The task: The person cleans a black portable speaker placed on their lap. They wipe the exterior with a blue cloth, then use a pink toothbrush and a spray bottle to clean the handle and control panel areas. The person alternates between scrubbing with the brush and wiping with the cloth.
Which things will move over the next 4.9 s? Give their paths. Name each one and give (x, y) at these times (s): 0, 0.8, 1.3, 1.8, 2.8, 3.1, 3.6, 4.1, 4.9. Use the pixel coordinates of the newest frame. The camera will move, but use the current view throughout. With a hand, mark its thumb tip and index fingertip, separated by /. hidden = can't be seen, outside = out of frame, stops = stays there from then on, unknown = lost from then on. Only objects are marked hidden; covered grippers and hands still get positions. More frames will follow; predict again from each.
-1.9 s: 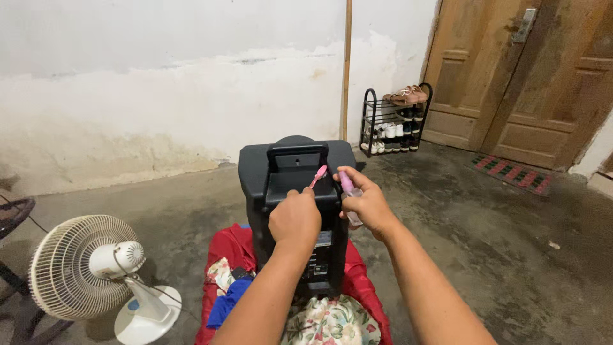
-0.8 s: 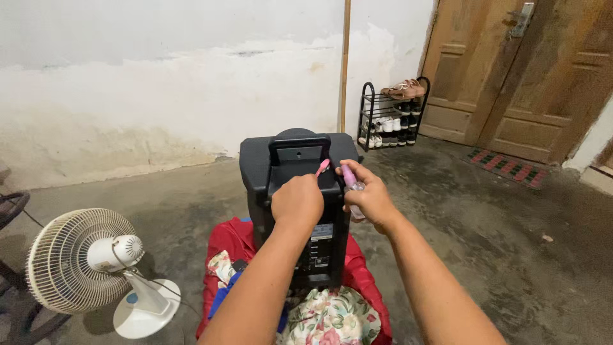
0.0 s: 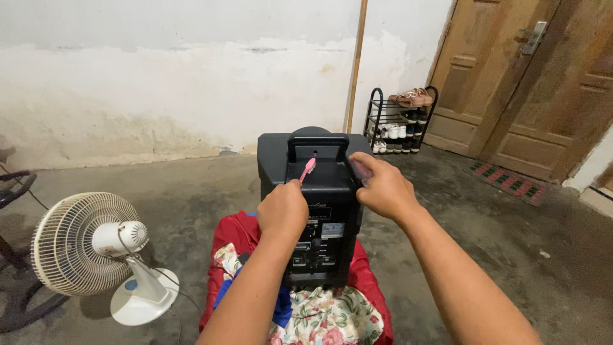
pink toothbrush: (306, 172) (330, 190) (344, 190) (344, 186) (335, 196) (309, 196) (283, 195) (284, 194) (341, 205)
small clear spray bottle with pink top: (362, 174) (373, 190) (373, 191) (372, 188) (367, 191) stops
left hand: (293, 191)/(296, 189) (316, 209)/(318, 208) (343, 214)/(338, 212) (347, 209)/(343, 210) (327, 226)/(328, 216) (305, 224)/(304, 219) (283, 223)/(277, 217) (286, 219)/(279, 214) (329, 240)/(331, 221)
right hand: (367, 192)/(354, 159) (368, 198)/(362, 162) (368, 201)/(362, 166) (366, 200)/(359, 165) (360, 202)/(360, 167) stops

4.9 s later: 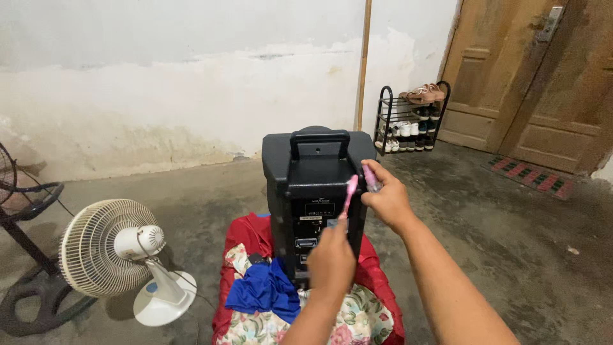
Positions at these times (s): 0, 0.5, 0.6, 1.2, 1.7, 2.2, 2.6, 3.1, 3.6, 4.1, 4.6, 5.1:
pink toothbrush: (347, 200) (319, 201) (343, 200) (304, 177) (301, 169) (291, 185) (323, 234) (323, 304) (327, 309) (337, 248) (336, 177) (327, 176)
small clear spray bottle with pink top: (373, 184) (375, 184) (374, 183) (375, 185) (376, 183) (375, 184) (377, 212) (373, 286) (364, 303) stops
left hand: (336, 234)/(338, 216) (316, 237)/(317, 220) (337, 237)/(338, 219) (300, 196)/(299, 201) (297, 189)/(302, 184) (285, 214)/(287, 200) (310, 269)/(315, 251) (306, 322)/(310, 311) (313, 324)/(318, 314) (318, 282)/(324, 261) (320, 194)/(326, 188) (310, 197)/(317, 190)
right hand: (366, 198)/(366, 164) (368, 197)/(366, 162) (367, 197)/(366, 164) (369, 199)/(368, 164) (369, 198)/(369, 163) (369, 198)/(368, 164) (371, 221)/(373, 186) (363, 290)/(367, 276) (355, 302)/(358, 293) (370, 234)/(382, 222) (363, 180)/(362, 166) (366, 178)/(362, 165)

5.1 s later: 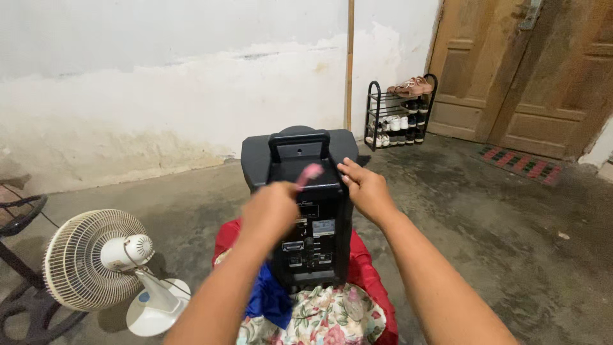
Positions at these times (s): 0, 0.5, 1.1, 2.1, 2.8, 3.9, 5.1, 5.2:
pink toothbrush: (305, 178) (310, 182) (310, 176) (306, 179) (318, 186) (283, 189) (285, 167) (306, 172)
left hand: (289, 200)/(296, 192) (284, 198)/(293, 192) (289, 189)/(297, 184) (299, 197)/(299, 201) (298, 209)/(307, 200) (270, 211)/(276, 205) (281, 184)/(285, 184) (299, 193)/(304, 185)

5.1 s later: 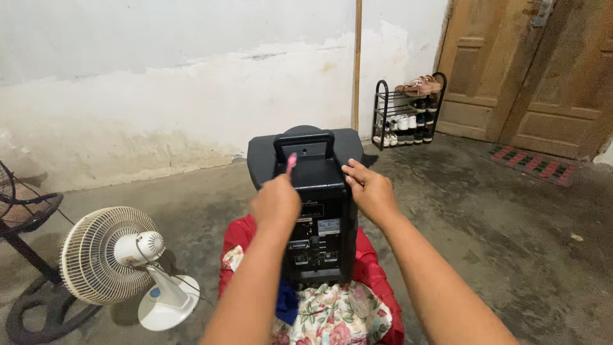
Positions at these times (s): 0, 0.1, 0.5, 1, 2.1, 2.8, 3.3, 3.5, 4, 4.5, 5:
pink toothbrush: (289, 167) (310, 172) (294, 165) (299, 164) (285, 194) (280, 174) (279, 178) (274, 187) (264, 170) (257, 167) (270, 171)
left hand: (285, 184)/(289, 184) (302, 193)/(308, 185) (288, 179)/(291, 180) (295, 179)/(296, 183) (287, 228)/(289, 216) (279, 193)/(280, 197) (280, 194)/(275, 195) (268, 206)/(263, 211) (238, 157)/(239, 157) (223, 170)/(243, 167) (258, 184)/(255, 187)

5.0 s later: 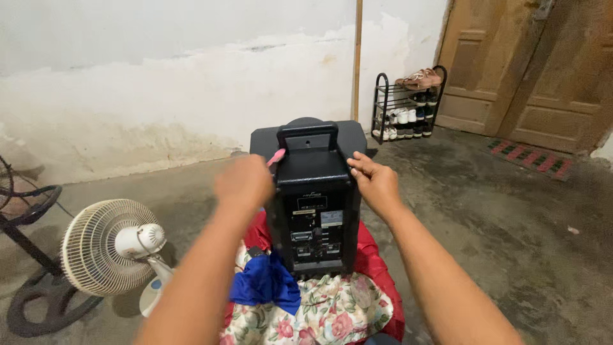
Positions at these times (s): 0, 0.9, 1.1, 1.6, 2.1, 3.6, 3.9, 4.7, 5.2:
pink toothbrush: (273, 160) (325, 175) (284, 167) (290, 170) (297, 177) (319, 163) (301, 156) (338, 163) (325, 134)
left hand: (262, 172)/(259, 176) (310, 202)/(315, 191) (275, 185)/(278, 186) (285, 187)/(286, 188) (284, 199)/(290, 192) (304, 184)/(311, 173) (299, 182)/(303, 172) (344, 182)/(346, 172) (289, 155)/(309, 140)

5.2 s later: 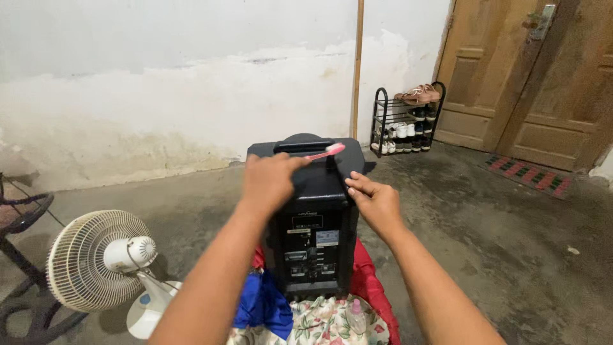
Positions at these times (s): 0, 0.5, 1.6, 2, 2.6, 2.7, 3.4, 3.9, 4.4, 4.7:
pink toothbrush: (322, 154) (305, 148) (294, 140) (324, 152) (312, 171) (286, 175) (328, 175) (307, 173) (263, 164) (266, 148)
black folding speaker handle: (304, 146) (303, 143) (306, 143) (306, 158) (306, 163) (308, 161) (305, 160) (302, 151) (305, 146) (305, 146)
left hand: (285, 175)/(306, 159) (264, 157)/(281, 149) (269, 163)/(282, 145) (307, 164)/(312, 164) (294, 207)/(300, 189) (279, 213)/(284, 193) (313, 214)/(317, 195) (296, 213)/(297, 192) (226, 174)/(244, 166) (228, 142)/(247, 144)
right hand: (351, 191)/(349, 180) (350, 191)/(349, 180) (351, 188)/(351, 181) (350, 188)/(350, 181) (341, 182)/(338, 156) (342, 180)/(339, 156) (339, 177)/(335, 161) (339, 177)/(336, 157) (341, 179)/(334, 162) (342, 179)/(333, 170)

